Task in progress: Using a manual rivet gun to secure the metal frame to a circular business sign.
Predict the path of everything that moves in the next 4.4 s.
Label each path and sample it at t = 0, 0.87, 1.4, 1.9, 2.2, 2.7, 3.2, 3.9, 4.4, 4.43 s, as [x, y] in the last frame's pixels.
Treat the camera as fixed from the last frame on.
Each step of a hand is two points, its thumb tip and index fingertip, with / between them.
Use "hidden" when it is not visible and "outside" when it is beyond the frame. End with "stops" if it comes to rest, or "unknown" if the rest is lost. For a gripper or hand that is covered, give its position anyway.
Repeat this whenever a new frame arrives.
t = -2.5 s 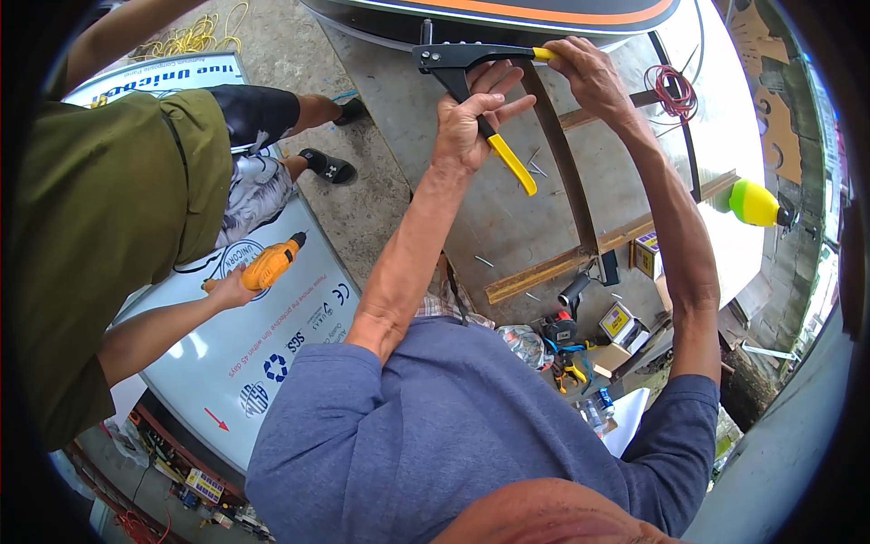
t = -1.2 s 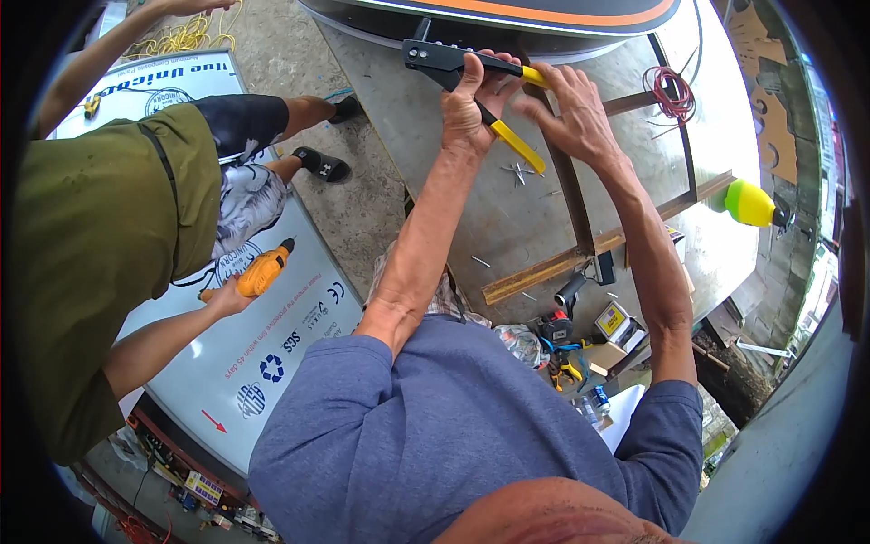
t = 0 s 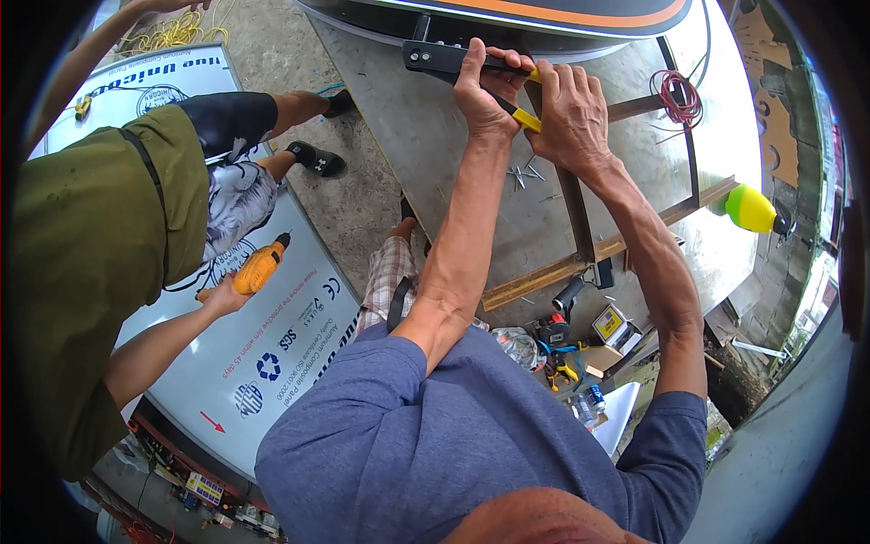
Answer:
black rivet gun with yellow handles: [469, 71] [455, 215] [537, 292] [525, 305] [519, 320] [451, 353] [420, 359] [534, 370] stops
small silver blind rivet: hidden hidden hidden hidden hidden hidden hidden [613, 360] [594, 367] [593, 368]
left hand: [466, 41]/[501, 55] [473, 187]/[469, 213] [564, 314]/[548, 319] [530, 332]/[535, 292] [498, 346]/[508, 301] [421, 379]/[437, 339] [397, 378]/[413, 348] [502, 390]/[528, 351] [508, 382]/[532, 348] [508, 382]/[532, 348]
right hand: [537, 114]/[543, 65] [456, 296]/[488, 262] [507, 345]/[510, 331] [490, 344]/[491, 333] [589, 291]/[592, 285] [595, 212]/[601, 208] [645, 254]/[645, 249] [624, 365]/[628, 355] [609, 373]/[610, 365] [608, 373]/[610, 366]

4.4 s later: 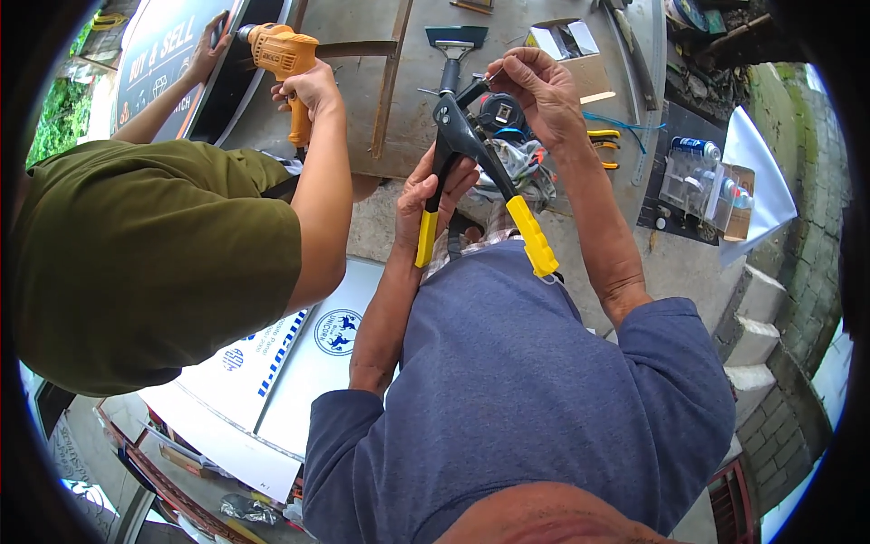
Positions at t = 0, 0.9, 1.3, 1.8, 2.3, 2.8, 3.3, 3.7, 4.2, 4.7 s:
black rivet gun with yellow handles: [461, 146] [478, 146] [481, 170] [474, 125] [484, 108] [504, 113] [490, 112] [495, 86] [532, 78] [525, 84]
crumpled gray patterned rag: [523, 171] [497, 174] [609, 121] outside outside stops
small silver blind rivet: [492, 76] [516, 96] [526, 106] [512, 55] [508, 37] [521, 45] [487, 37] [489, 8] [489, 11] [470, 29]
left hand: [432, 178]/[445, 137] [441, 172]/[464, 136] [446, 198]/[469, 159] [442, 173]/[454, 123] [459, 147]/[461, 101] [477, 129]/[481, 94] [461, 89]/[494, 75] [518, 58]/[511, 55] [577, 90]/[518, 44] [552, 91]/[510, 58]
right hand: [513, 60]/[508, 55] [528, 182]/[509, 161] [627, 155]/[633, 123] outside [598, 75]/[571, 86] [562, 152]/[535, 130] [551, 150]/[525, 109] [512, 159]/[531, 62] [514, 124]/[512, 80] [518, 122]/[507, 110]

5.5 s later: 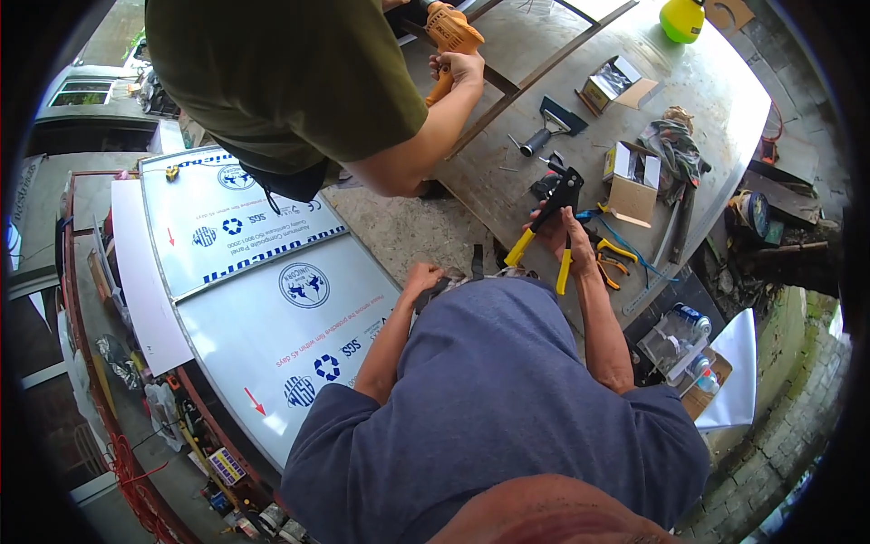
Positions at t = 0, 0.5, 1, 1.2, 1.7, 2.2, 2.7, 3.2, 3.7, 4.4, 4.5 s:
black rivet gun with yellow handles: [560, 204] [559, 216] [561, 216] [563, 217] [550, 198] [552, 192] [548, 188] [546, 187] [546, 186] [536, 158] [528, 141]
small silver blind rivet: [542, 159] hidden hidden hidden [541, 140] [544, 141] [540, 141] [541, 140] [542, 140] [532, 106] [521, 90]
left hand: [443, 269]/[439, 271] [432, 297]/[432, 304] [434, 328]/[433, 337] [439, 304]/[443, 308] [503, 231]/[503, 229] [502, 230]/[507, 231] [421, 259]/[425, 268] [428, 300]/[423, 305] [427, 300]/[425, 303] [412, 290]/[415, 294] [408, 287]/[412, 291]
right hand: [571, 207]/[542, 205] [574, 218]/[544, 212] [576, 214]/[548, 210] [575, 216]/[544, 207] [564, 208]/[528, 187] [583, 176]/[541, 174] [570, 170]/[539, 172] [567, 170]/[536, 170] [565, 171]/[537, 171] [552, 138]/[528, 142] [543, 121]/[519, 126]

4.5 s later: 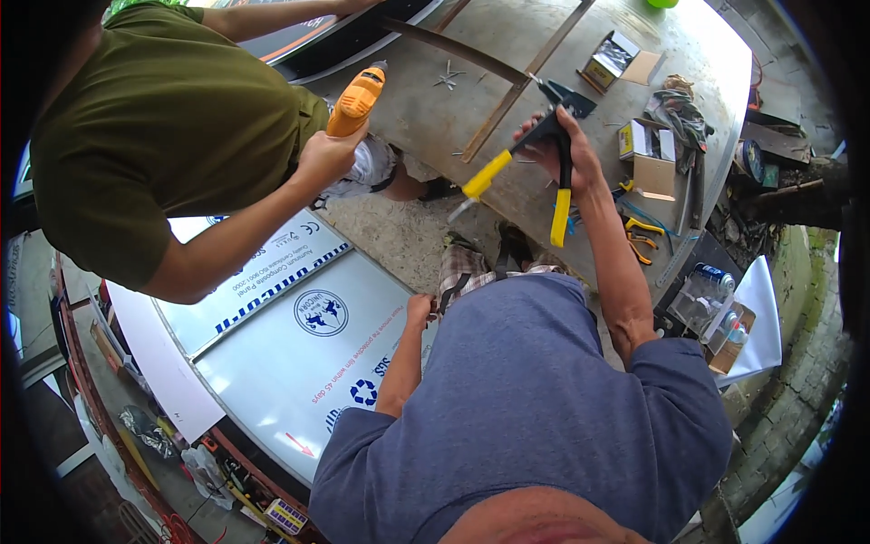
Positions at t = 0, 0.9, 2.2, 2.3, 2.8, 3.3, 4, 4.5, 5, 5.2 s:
black rivet gun with yellow handles: [549, 131] [425, 26] [398, 27] [403, 25] [395, 21] [393, 25] [400, 20] [393, 19] [394, 26] [397, 26]
left hand: [433, 297]/[438, 300] [395, 125]/[396, 99] [366, 196]/[367, 192] [371, 116]/[361, 103] [389, 76]/[348, 42] [375, 69]/[353, 51] [353, 46]/[347, 46] [400, 61]/[347, 47] [376, 69]/[355, 55] [377, 65]/[356, 55]
right hand: [562, 108]/[536, 116] [427, 5]/[418, 15] [402, 8]/[395, 18] [406, 7]/[399, 17] [401, 6]/[393, 16] [378, 16]/[374, 25] [410, 21]/[407, 29] [388, 15]/[374, 19] [378, 14]/[377, 27] [384, 13]/[382, 25]

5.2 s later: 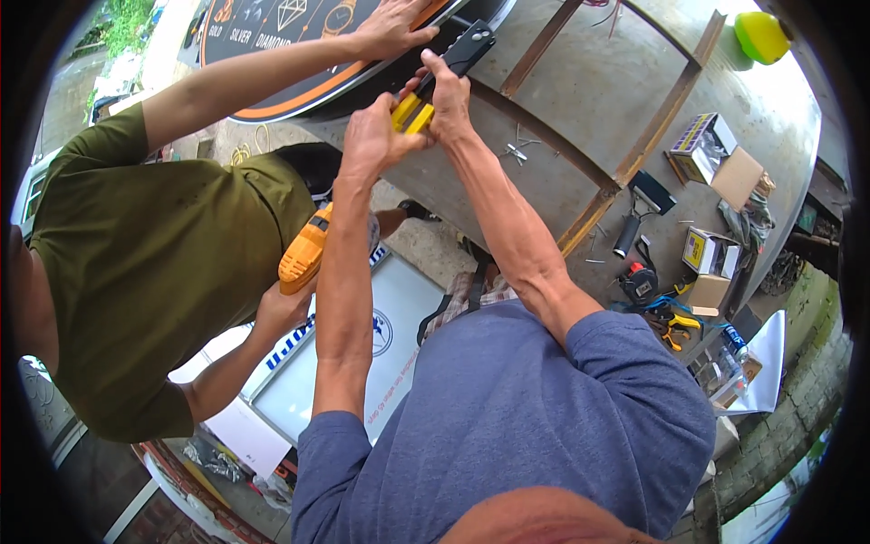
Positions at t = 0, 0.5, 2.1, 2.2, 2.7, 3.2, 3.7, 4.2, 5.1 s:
black rivet gun with yellow handles: [449, 71] [458, 60] [502, 113] [532, 149] [658, 308] [689, 259] [574, 284] [503, 313] [454, 326]
small silver blind rivet: hidden hidden hidden hidden hidden hidden hidden [522, 147] [485, 280]
left hand: [426, 136]/[393, 112] [402, 108]/[390, 98] [476, 186]/[460, 160] [503, 227]/[490, 194] [552, 341]/[559, 327] [574, 321]/[581, 305] [567, 295]/[572, 283] [503, 327]/[488, 308] [459, 334]/[446, 317]
right hand: [428, 51]/[426, 67] [484, 79]/[472, 87] [470, 108]/[475, 126] [500, 142]/[503, 164] [620, 297]/[619, 310] [677, 293]/[683, 267] [600, 281]/[593, 279] [539, 163]/[540, 154] [483, 306]/[474, 283]

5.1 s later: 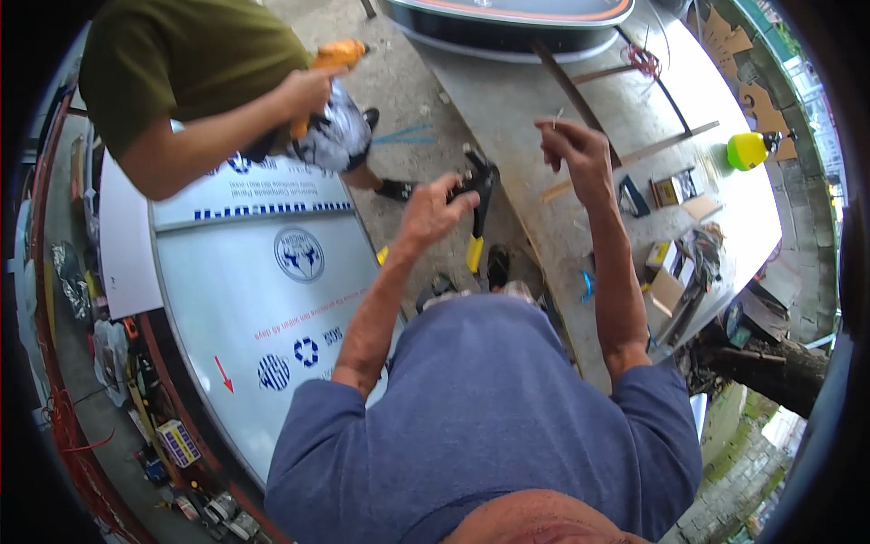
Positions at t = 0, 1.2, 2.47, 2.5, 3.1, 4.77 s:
black rivet gun with yellow handles: [470, 193] [450, 218] [443, 173] [447, 169] [517, 128] outside
small silver blind rivet: [556, 118] [452, 166] [412, 128] [415, 124] [504, 88] outside
left hand: [474, 198]/[463, 186] [440, 236]/[429, 221] [420, 180]/[414, 179] [424, 173]/[419, 174] [444, 106]/[443, 109] unknown
right hand: [546, 136]/[538, 128] [432, 173]/[430, 162] [442, 213]/[446, 193] [443, 208]/[445, 189] [524, 137]/[528, 135] unknown

